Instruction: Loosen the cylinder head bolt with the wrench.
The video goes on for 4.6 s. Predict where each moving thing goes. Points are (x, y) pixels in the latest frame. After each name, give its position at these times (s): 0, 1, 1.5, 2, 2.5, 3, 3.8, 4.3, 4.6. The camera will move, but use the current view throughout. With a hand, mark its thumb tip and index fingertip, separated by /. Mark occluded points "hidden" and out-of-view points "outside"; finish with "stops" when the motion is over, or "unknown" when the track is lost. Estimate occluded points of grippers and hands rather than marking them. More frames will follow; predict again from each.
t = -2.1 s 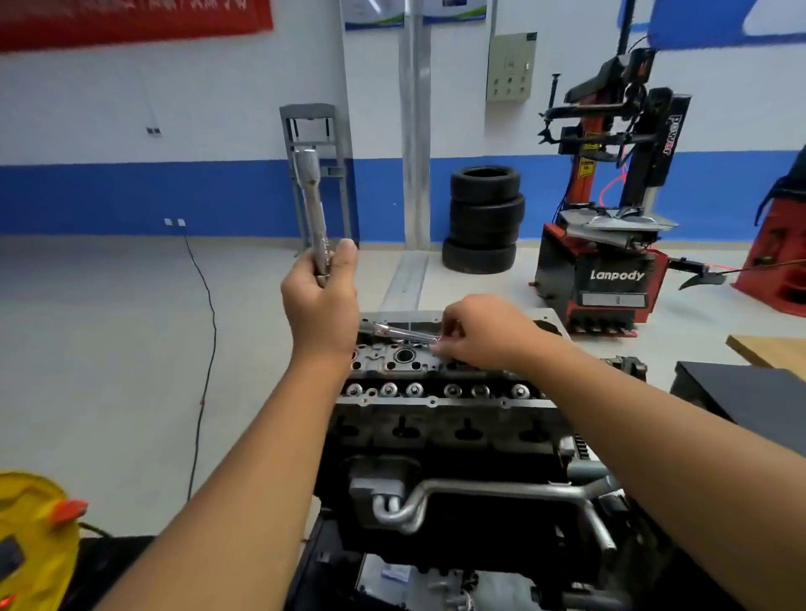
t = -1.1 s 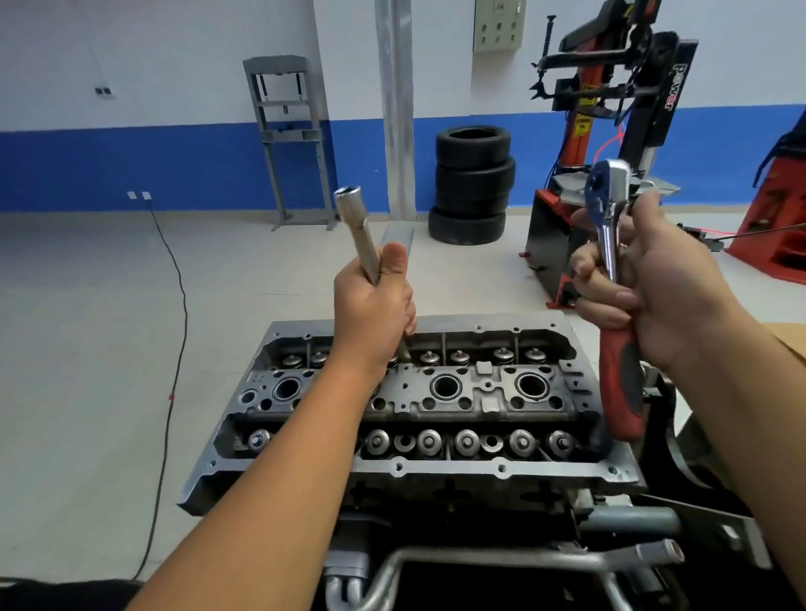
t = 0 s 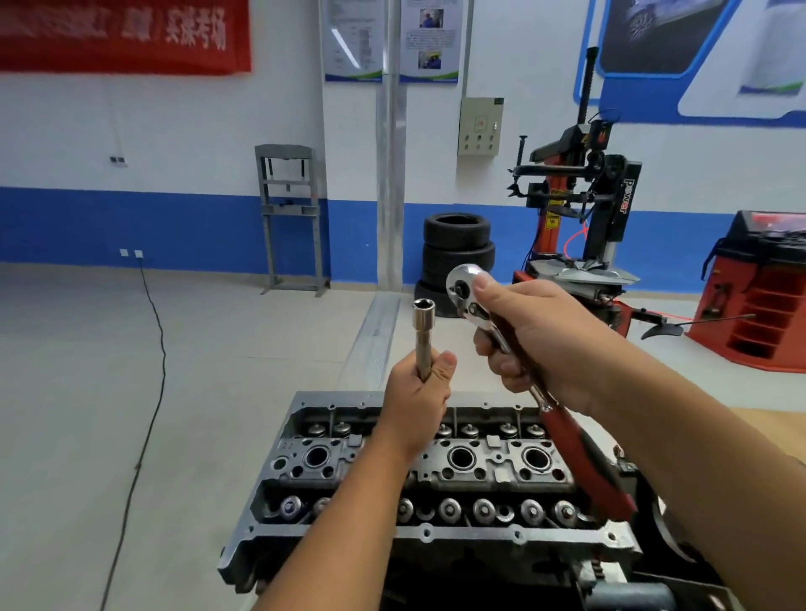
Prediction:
red-handled ratchet wrench: (539, 393) (571, 357) (565, 354) (565, 320) (570, 342) (535, 367) (548, 300) (533, 296) (520, 276)
right hand: (471, 274)/(471, 318) (444, 273)/(465, 305) (435, 275)/(463, 308) (434, 271)/(464, 299) (441, 274)/(462, 301) (439, 273)/(444, 306) (426, 273)/(465, 310) (417, 275)/(461, 305) (415, 278)/(441, 314)

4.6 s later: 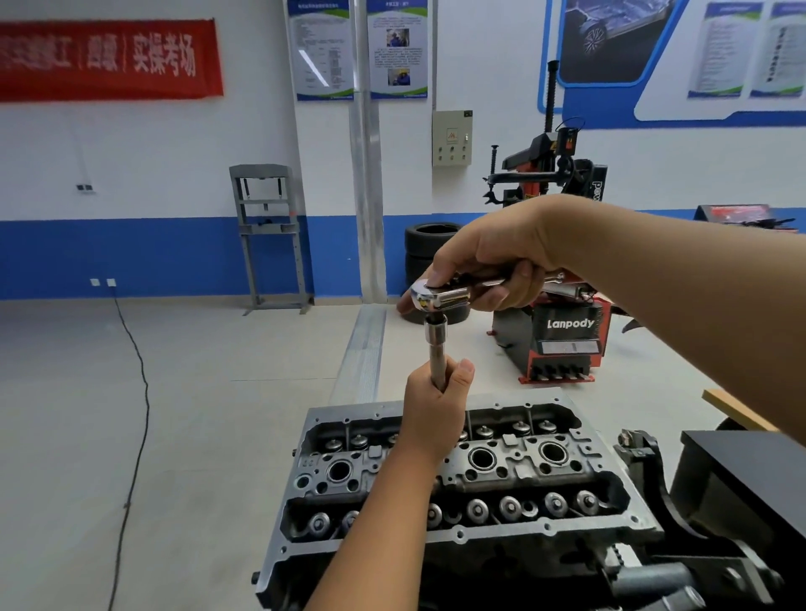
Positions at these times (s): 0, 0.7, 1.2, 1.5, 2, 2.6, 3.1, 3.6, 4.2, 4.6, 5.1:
steel extension bar with bit socket: (440, 380) (441, 380) (448, 379) (452, 365) (450, 367) (458, 384) (452, 376) (450, 376) (446, 371) stops
red-handled ratchet wrench: (529, 280) (515, 300) (586, 330) (570, 305) (562, 304) (562, 312) (557, 296) (556, 289) (539, 282) (525, 273) (480, 269)
left hand: (466, 363)/(455, 393) (470, 352)/(455, 395) (481, 368)/(472, 397) (473, 320)/(480, 335) (458, 311)/(471, 327) (491, 311)/(486, 348) (488, 308)/(488, 321) (485, 306)/(483, 320) (479, 306)/(480, 320) (476, 308)/(477, 327) (470, 307)/(479, 335)
right hand: (432, 289)/(453, 321) (439, 298)/(463, 317) (459, 294)/(497, 314) (440, 281)/(494, 300) (437, 292)/(487, 304) (583, 308)/(603, 331) (567, 293)/(601, 318) (561, 287)/(591, 309) (548, 278)/(573, 299) (532, 266)/(547, 290) (477, 268)/(483, 283)

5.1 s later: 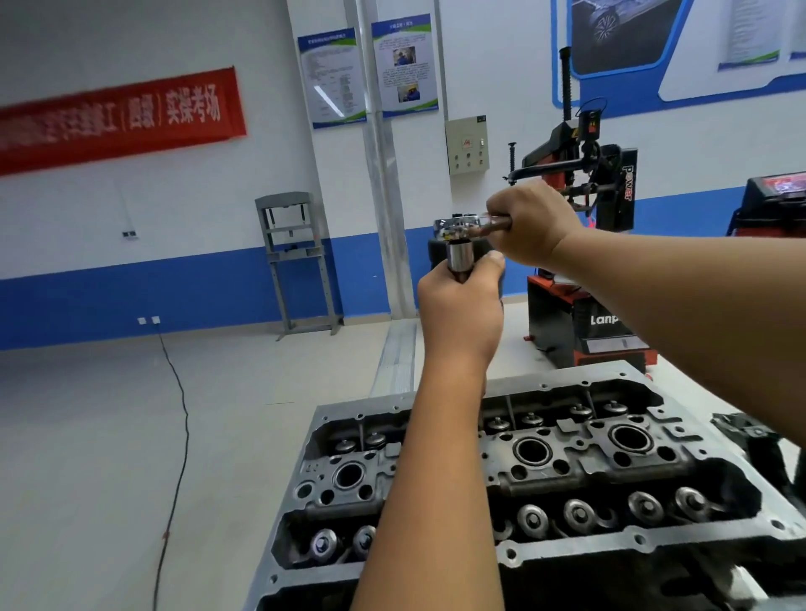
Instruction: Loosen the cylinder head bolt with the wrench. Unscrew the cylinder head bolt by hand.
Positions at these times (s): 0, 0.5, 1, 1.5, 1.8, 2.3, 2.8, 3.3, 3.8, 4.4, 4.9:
steel extension bar with bit socket: (469, 334) (476, 333) (453, 356) (464, 337) (445, 340) (453, 335) (462, 333) (458, 337) (453, 343) (459, 345) (462, 346)
red-handled ratchet wrench: (506, 223) (625, 232) (569, 211) (579, 193) (622, 263) (599, 464) stops
left hand: (497, 256)/(512, 281) (496, 261)/(503, 287) (469, 274)/(491, 309) (472, 313)/(486, 320) (455, 311)/(466, 320) (463, 341)/(459, 331) (482, 338)/(481, 334) (441, 315)/(469, 323) (464, 324)/(471, 322) (466, 326)/(473, 329) (474, 335)/(476, 325)
right hand: (502, 224)/(512, 237) (625, 274)/(661, 250) (468, 255)/(444, 222) (504, 197)/(454, 176) (534, 289)/(493, 248) (474, 409)/(480, 414) (430, 219)/(448, 252) (436, 229)/(419, 252) (427, 235)/(413, 272) (422, 244)/(429, 276) (425, 249)/(437, 274)

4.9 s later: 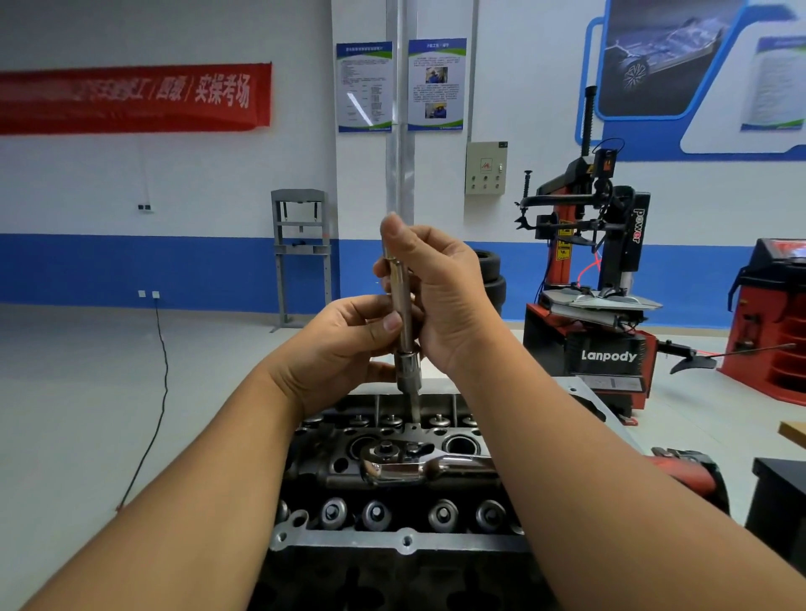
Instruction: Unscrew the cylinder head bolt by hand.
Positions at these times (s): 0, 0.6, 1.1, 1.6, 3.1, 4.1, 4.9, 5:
left hand: (412, 317)/(428, 316) (414, 318)/(430, 322) (414, 321)/(430, 326) (414, 332)/(430, 326) (421, 342)/(436, 338) (418, 345)/(440, 346) (429, 343)/(436, 342) (425, 345)/(434, 347)
right hand: (377, 226)/(388, 254) (381, 222)/(388, 249) (396, 212)/(389, 246) (390, 220)/(406, 246) (418, 205)/(396, 238) (422, 204)/(387, 241) (407, 206)/(395, 243) (419, 204)/(390, 241)

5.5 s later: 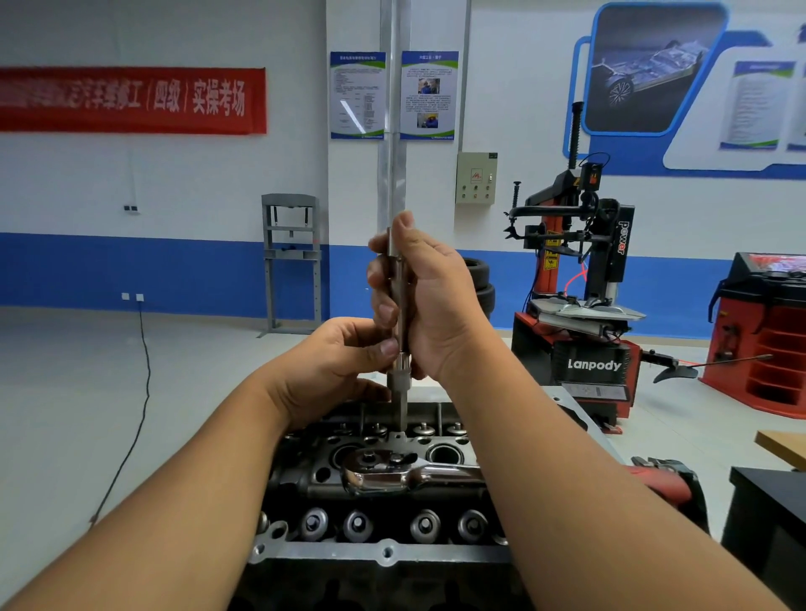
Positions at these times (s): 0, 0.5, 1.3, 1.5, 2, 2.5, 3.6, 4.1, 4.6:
left hand: (404, 350)/(418, 349) (399, 346)/(419, 349) (399, 347)/(418, 351) (408, 357)/(410, 354) (406, 356)/(411, 349) (411, 367)/(412, 360) (406, 353)/(423, 358) (407, 352)/(423, 355) (415, 358)/(425, 356)
right hand: (395, 216)/(372, 253) (399, 215)/(372, 249) (399, 215)/(379, 247) (393, 215)/(379, 251) (396, 213)/(389, 250) (380, 221)/(385, 254) (405, 214)/(376, 248) (399, 210)/(382, 250) (385, 223)/(387, 251)

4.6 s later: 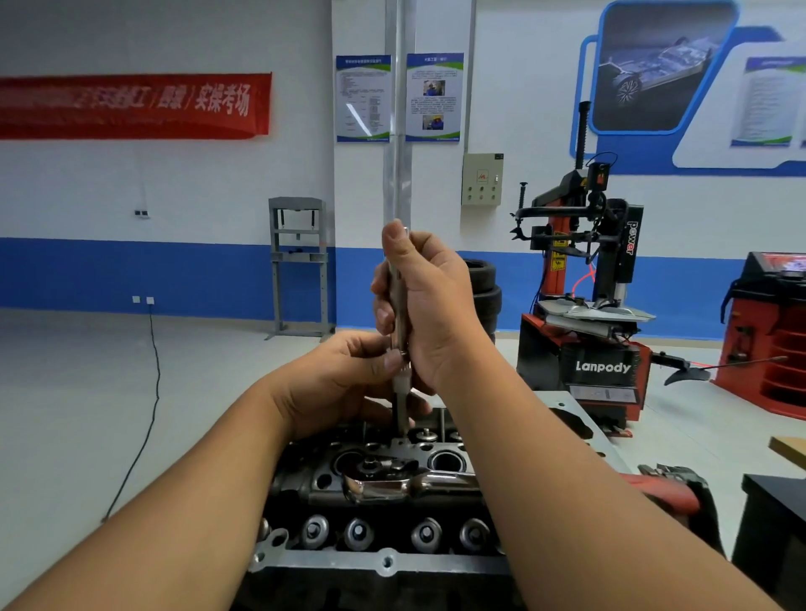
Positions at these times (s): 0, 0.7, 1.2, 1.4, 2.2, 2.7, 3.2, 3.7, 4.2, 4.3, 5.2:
left hand: (416, 363)/(428, 361) (407, 370)/(427, 359) (405, 382)/(428, 360) (414, 392)/(421, 363) (407, 375)/(429, 360) (417, 376)/(426, 362) (414, 376)/(419, 367) (426, 371)/(424, 368) (423, 362)/(424, 370) (421, 358)/(422, 366) (411, 358)/(414, 348)
right hand: (385, 228)/(388, 256) (403, 219)/(387, 258) (396, 218)/(380, 256) (391, 220)/(380, 251) (398, 220)/(380, 254) (407, 218)/(376, 255) (399, 220)/(374, 253) (388, 224)/(386, 259) (386, 226)/(390, 258) (392, 220)/(382, 256) (365, 244)/(382, 263)

